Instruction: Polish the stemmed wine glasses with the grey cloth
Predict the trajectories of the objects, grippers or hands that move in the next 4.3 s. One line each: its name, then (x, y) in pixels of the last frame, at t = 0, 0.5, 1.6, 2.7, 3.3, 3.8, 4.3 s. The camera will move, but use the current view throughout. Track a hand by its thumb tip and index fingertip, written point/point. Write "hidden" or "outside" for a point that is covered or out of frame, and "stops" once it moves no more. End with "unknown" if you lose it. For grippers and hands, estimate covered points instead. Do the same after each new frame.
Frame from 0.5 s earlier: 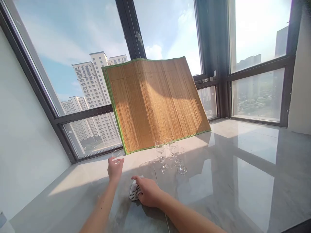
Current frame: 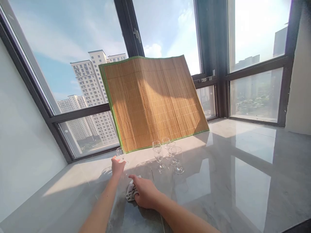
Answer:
grey cloth: (131, 190) (143, 172) (139, 177) (148, 170) (144, 175) (143, 176) (145, 174)
left hand: (124, 161)/(117, 157) (129, 167)/(127, 163) (132, 167)/(128, 164) (133, 177)/(132, 179) (138, 180)/(142, 176) (138, 179)/(142, 175) (138, 178)/(142, 173)
right hand: (139, 196)/(130, 177) (148, 177)/(146, 162) (145, 179)/(142, 165) (152, 173)/(148, 164) (150, 175)/(143, 169) (149, 177)/(142, 171) (153, 172)/(144, 167)

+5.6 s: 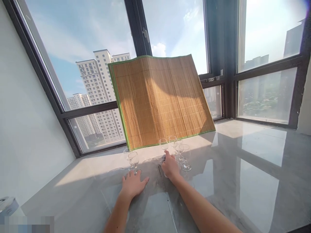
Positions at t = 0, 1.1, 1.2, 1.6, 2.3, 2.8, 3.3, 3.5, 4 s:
grey cloth: (163, 162) (164, 168) (165, 169) (164, 169) (151, 176) (147, 185) (146, 185) (147, 184) (154, 187)
stemmed wine glass: (133, 161) (126, 161) (126, 161) (126, 158) stops
stemmed wine glass: (164, 148) (161, 149) (160, 150) (158, 152) (144, 161) (137, 167) (128, 168) (126, 169) (125, 169)
left hand: (147, 177)/(141, 172) (140, 175)/(135, 172) (140, 175)/(135, 171) (143, 183)/(136, 174) (138, 170)/(142, 170) (143, 162)/(135, 154) (133, 161)/(125, 154) (130, 161)/(121, 155) (132, 159)/(125, 151)
right hand: (167, 164)/(165, 152) (166, 165)/(160, 157) (166, 166)/(160, 157) (165, 168)/(157, 159) (157, 178)/(147, 172) (150, 187)/(140, 182) (151, 188)/(139, 181) (153, 187)/(139, 176) (165, 149)/(167, 138)

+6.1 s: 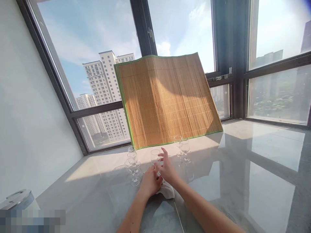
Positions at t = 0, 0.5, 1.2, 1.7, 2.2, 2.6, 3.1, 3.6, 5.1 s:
grey cloth: (166, 189) (165, 184) (163, 179) (161, 178) (159, 177) (163, 181) (167, 202) (167, 201) (171, 208)
stemmed wine glass: (156, 160) (152, 158) (146, 155) (146, 154) (143, 153) stops
stemmed wine glass: (185, 150) (185, 150) (185, 150) (183, 148) (180, 148) (173, 152) (162, 157) (149, 158) (141, 158)
stemmed wine glass: (179, 145) (179, 145) (179, 145) (179, 145) (179, 145) (179, 145) (179, 145) (179, 145) (165, 155)
right hand: (157, 163)/(161, 149) (158, 163)/(159, 148) (181, 146)/(188, 134) (181, 147)/(189, 138) (178, 149)/(184, 139) (171, 151)/(177, 140) (160, 158)/(167, 145) (172, 151)/(178, 142) (166, 160)/(166, 152)

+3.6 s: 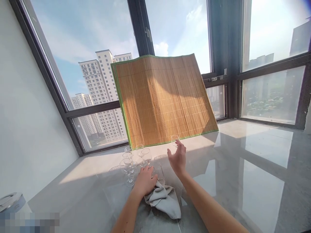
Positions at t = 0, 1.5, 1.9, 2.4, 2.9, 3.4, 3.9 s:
grey cloth: (164, 200) (167, 206) (169, 206) (166, 207) (164, 206) (164, 206) (160, 198)
stemmed wine glass: (146, 158) (138, 157) stops
stemmed wine glass: (175, 144) (162, 154) (151, 161) (140, 165) stops
left hand: (156, 175)/(154, 169) (162, 177)/(163, 175) (160, 181)/(158, 172) (157, 182)/(150, 181) (151, 182)/(149, 183) (148, 182)/(145, 186) (144, 176)/(141, 183)
right hand: (169, 150)/(175, 141) (163, 160)/(163, 151) (153, 167)/(152, 156) (154, 163)/(151, 150) (152, 171)/(150, 159) (154, 165)/(150, 156) (162, 196)/(156, 183)

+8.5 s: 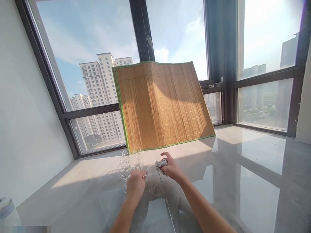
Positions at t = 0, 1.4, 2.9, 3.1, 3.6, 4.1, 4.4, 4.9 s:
grey cloth: (162, 164) (161, 167) (157, 174) (157, 175) (155, 171) (164, 159) (165, 159) (167, 157)
stemmed wine glass: (123, 174) (123, 174) (123, 174) (123, 174) (123, 174) (122, 173) (125, 169) (147, 168)
stemmed wine glass: (152, 170) (152, 170) (146, 165) (145, 166) (152, 161) (164, 153) (164, 152) (166, 152)
left hand: (143, 176)/(146, 177) (144, 178)/(147, 181) (149, 175)/(150, 181) (148, 176)/(150, 181) (144, 172)/(149, 171) (124, 170)/(114, 164) (129, 169)/(120, 168) (151, 171)/(144, 160)
right hand: (163, 169)/(161, 157) (162, 169)/(161, 157) (158, 172)/(156, 164) (158, 174)/(154, 165) (158, 172)/(157, 161) (166, 163)/(170, 154) (165, 162)/(169, 154) (168, 160)/(173, 153)

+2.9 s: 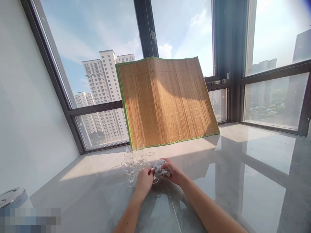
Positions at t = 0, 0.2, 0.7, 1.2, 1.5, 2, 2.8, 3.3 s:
grey cloth: (161, 170) (161, 171) (159, 167) (168, 156) (168, 155) (171, 154) (172, 153) (161, 157)
stemmed wine glass: (128, 171) (128, 171) (128, 171) (127, 168) (129, 165) (150, 164) (153, 165) (152, 167)
stemmed wine glass: (150, 161) (149, 162) (156, 158) (168, 150) (168, 149) (170, 148) stops
left hand: (153, 170)/(154, 177) (152, 172)/(154, 177) (148, 168)/(153, 167) (129, 165)/(118, 159) (134, 164)/(125, 163) (155, 166)/(148, 156) (159, 167)/(152, 158) (154, 164)/(151, 161)
right hand: (162, 168)/(160, 161) (162, 170)/(157, 161) (162, 168)/(160, 157) (170, 160)/(173, 151) (169, 159)/(173, 151) (171, 157)/(177, 150) (170, 156)/(178, 150) (161, 163)/(163, 150)

